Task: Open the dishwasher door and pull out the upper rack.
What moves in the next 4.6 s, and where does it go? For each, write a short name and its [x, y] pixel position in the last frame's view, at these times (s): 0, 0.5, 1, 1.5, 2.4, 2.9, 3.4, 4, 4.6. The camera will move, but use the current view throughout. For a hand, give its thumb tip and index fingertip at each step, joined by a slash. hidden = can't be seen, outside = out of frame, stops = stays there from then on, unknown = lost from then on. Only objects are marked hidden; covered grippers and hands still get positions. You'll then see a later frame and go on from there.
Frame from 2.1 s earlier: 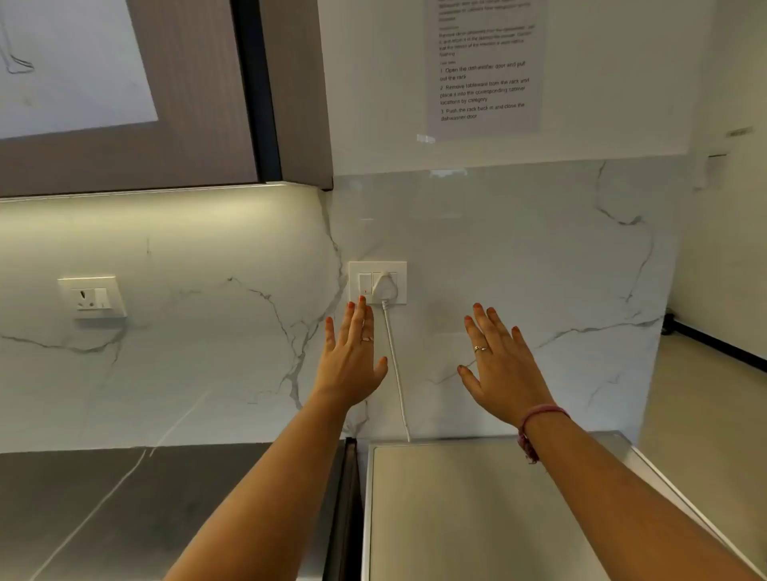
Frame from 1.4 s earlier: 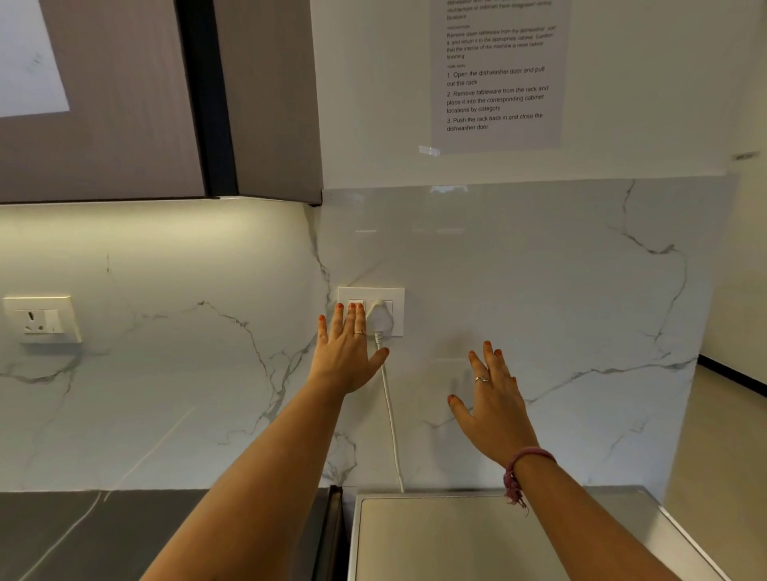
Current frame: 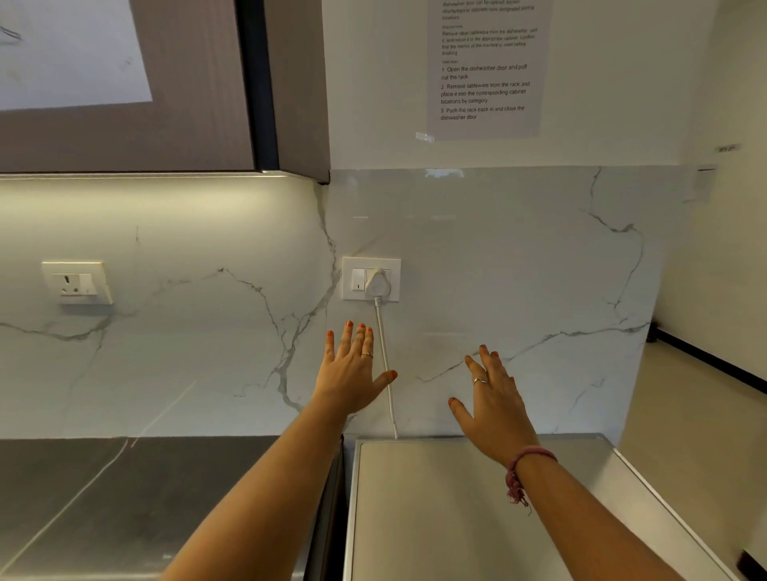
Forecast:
left hand: [394, 368]/[367, 323] [405, 463]/[367, 399] outside outside outside outside outside outside outside
right hand: [450, 393]/[468, 351] [477, 503]/[493, 436] outside outside outside outside outside outside outside

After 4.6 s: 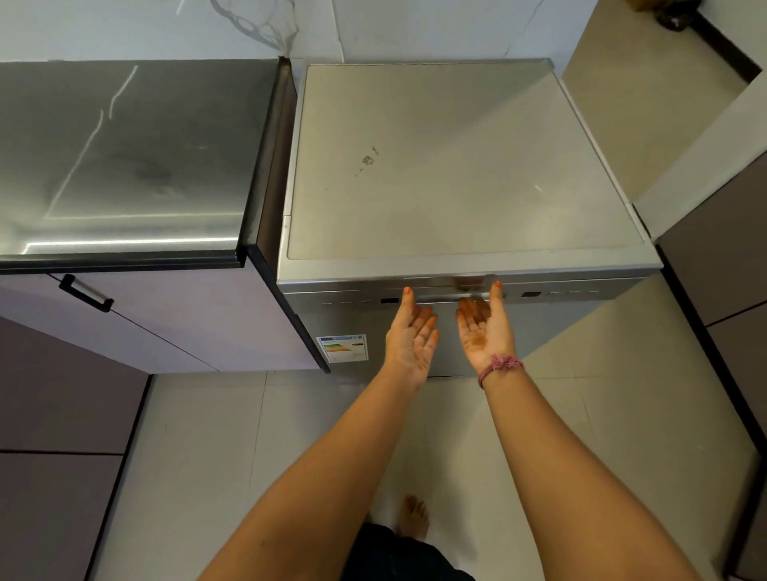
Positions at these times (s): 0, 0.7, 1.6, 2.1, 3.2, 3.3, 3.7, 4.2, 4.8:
stainless steel dishwasher door: [453, 335] [458, 323] [455, 333] [456, 335] [464, 374] [464, 383] [461, 430] [464, 457] [462, 476]
left hand: [417, 292]/[424, 306] [429, 270]/[448, 282] [429, 269]/[443, 287] [429, 268]/[443, 288] [437, 361]/[451, 374] [438, 377]/[452, 391] [411, 468]/[410, 480] [369, 498]/[359, 474] [369, 528]/[358, 509]
right hand: [490, 282]/[469, 291] [487, 269]/[460, 281] [484, 269]/[458, 281] [484, 269]/[460, 283] [476, 346]/[463, 361] [477, 361]/[467, 376] [479, 433]/[477, 431] [475, 499]/[488, 501] [452, 546]/[466, 509]

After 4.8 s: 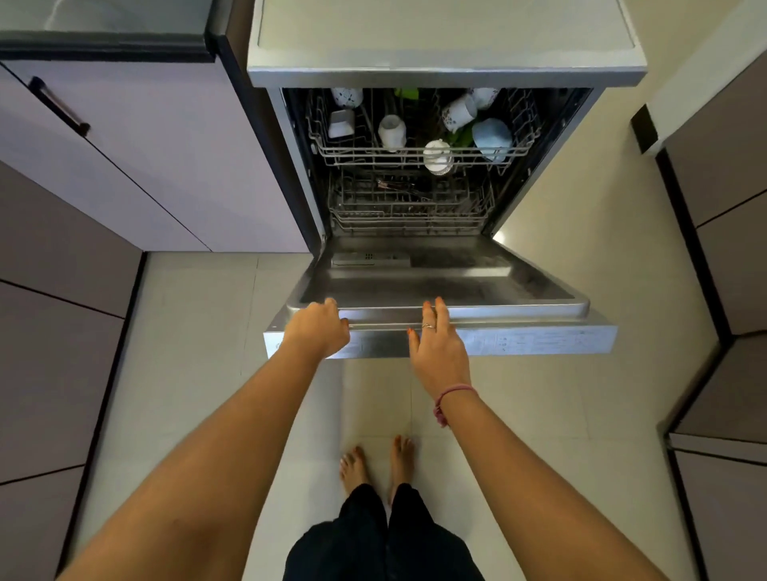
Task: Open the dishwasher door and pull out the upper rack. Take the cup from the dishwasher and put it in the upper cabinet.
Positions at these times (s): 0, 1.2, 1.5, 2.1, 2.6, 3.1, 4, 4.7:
stainless steel dishwasher door: [429, 285] [413, 328] stops
left hand: [339, 313]/[331, 307] [356, 429]/[350, 421] [357, 427]/[352, 425] [358, 435]/[351, 428] [357, 438]/[354, 433] [356, 424]/[347, 415] [395, 177]/[379, 139] [393, 155]/[384, 148]
right hand: [414, 330]/[429, 307] [425, 445]/[417, 418] [420, 443]/[415, 422] [415, 443]/[412, 424] [413, 446]/[411, 425] [417, 421]/[411, 396] [430, 188]/[426, 141] [429, 170]/[424, 147]

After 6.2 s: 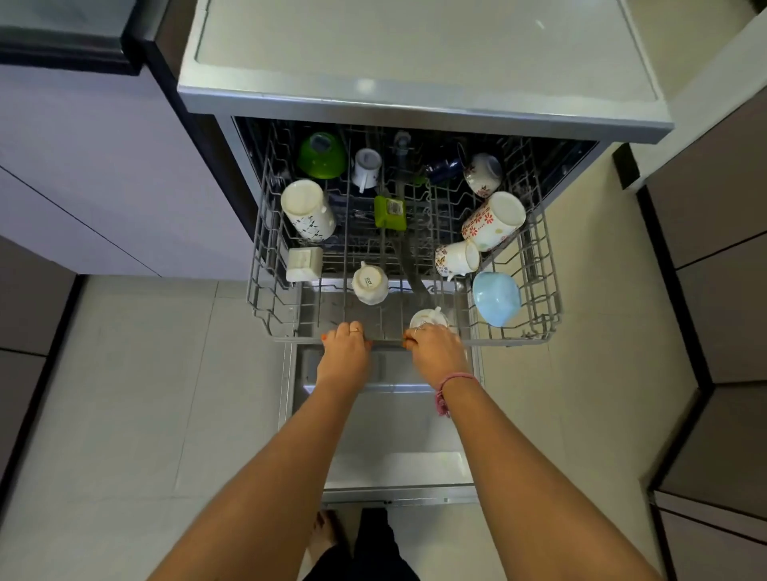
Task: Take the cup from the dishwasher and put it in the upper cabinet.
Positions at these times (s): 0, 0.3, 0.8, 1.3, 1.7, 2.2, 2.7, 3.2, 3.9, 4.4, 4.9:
grey wire upper dish rack: [401, 228] [405, 242] [403, 283] [404, 311] [405, 311] [404, 307] stops
plain white cup: [370, 284] [370, 284] [370, 284] [370, 284] [370, 284] [370, 284] [370, 284] [370, 284] [390, 343] [385, 341] [290, 398]
white cup with patterned rim: [428, 322] [428, 322] [428, 322] [428, 322] [428, 322] [428, 322] [428, 322] [428, 322] [445, 383] [460, 389] [404, 443]
left hand: [362, 335]/[357, 330] [362, 361]/[359, 351] [360, 417]/[355, 406] [361, 455]/[356, 448] [364, 454]/[356, 447] [364, 452]/[356, 443] [369, 452]/[354, 451] [367, 397]/[348, 366] [383, 395]/[365, 352] [382, 395]/[364, 348] [342, 403]/[309, 336]
right hand: [409, 337]/[403, 340] [410, 362]/[405, 364] [405, 419]/[398, 417] [405, 453]/[398, 448] [406, 453]/[400, 449] [403, 461]/[400, 454] [404, 459]/[404, 447] [453, 420]/[430, 392] [437, 432]/[405, 414] [441, 444]/[419, 412] [397, 445]/[398, 397]

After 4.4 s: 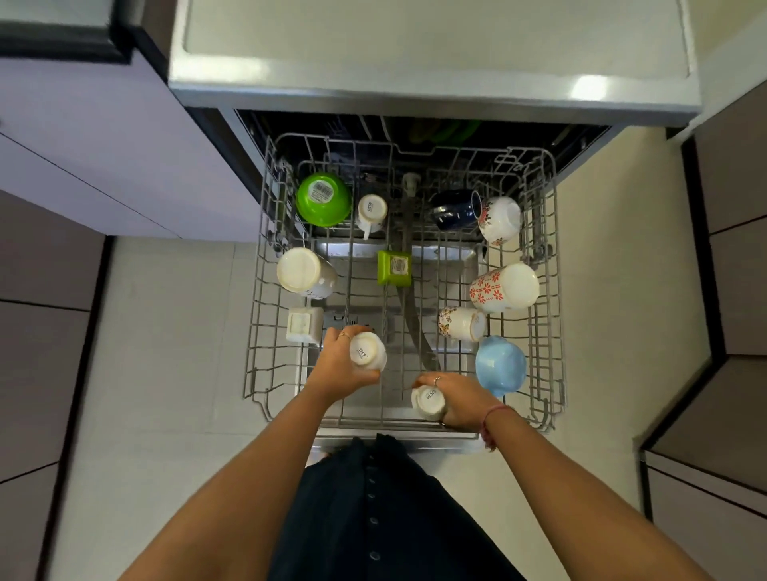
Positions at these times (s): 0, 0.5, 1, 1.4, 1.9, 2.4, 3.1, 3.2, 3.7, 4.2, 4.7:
plain white cup: [367, 352] [309, 373] outside outside hidden hidden hidden hidden hidden hidden hidden
white cup with patterned rim: [430, 399] [394, 401] [184, 438] outside hidden hidden hidden hidden hidden hidden hidden
left hand: [379, 373]/[365, 328] [338, 388]/[310, 325] [72, 435]/[76, 353] outside unknown
right hand: [432, 416]/[415, 387] [389, 421]/[393, 377] [214, 404]/[255, 358] outside unknown

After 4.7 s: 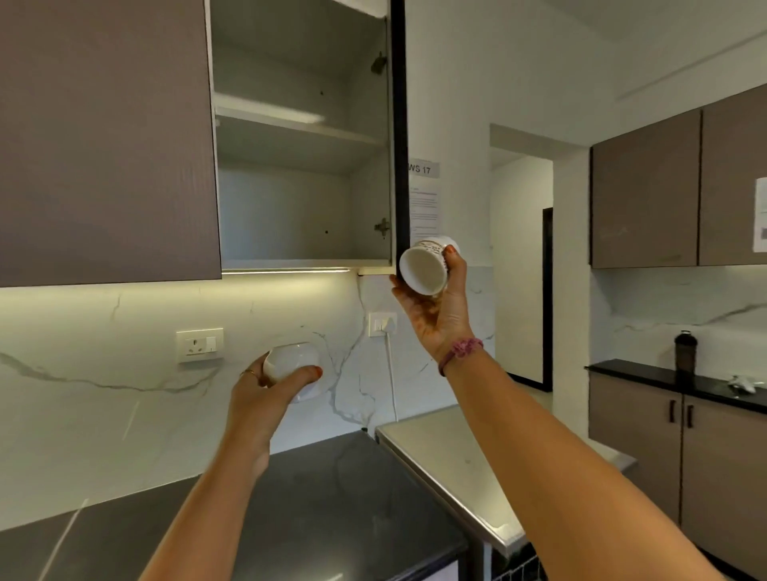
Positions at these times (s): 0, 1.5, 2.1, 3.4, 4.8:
plain white cup: [292, 370] [252, 251] [260, 244] [271, 269] hidden
white cup with patterned rim: [428, 265] [304, 255] [290, 247] [298, 268] hidden
brown cabinet door with taped drawing: [399, 96] [404, 171] [404, 171] [404, 171] hidden
left hand: [321, 369]/[300, 352] [273, 252]/[246, 239] [271, 245]/[246, 229] [314, 378]/[300, 347] outside/[734, 572]
right hand: [442, 251]/[420, 257] [302, 255]/[313, 259] [284, 243]/[296, 245] [363, 377]/[371, 357] outside

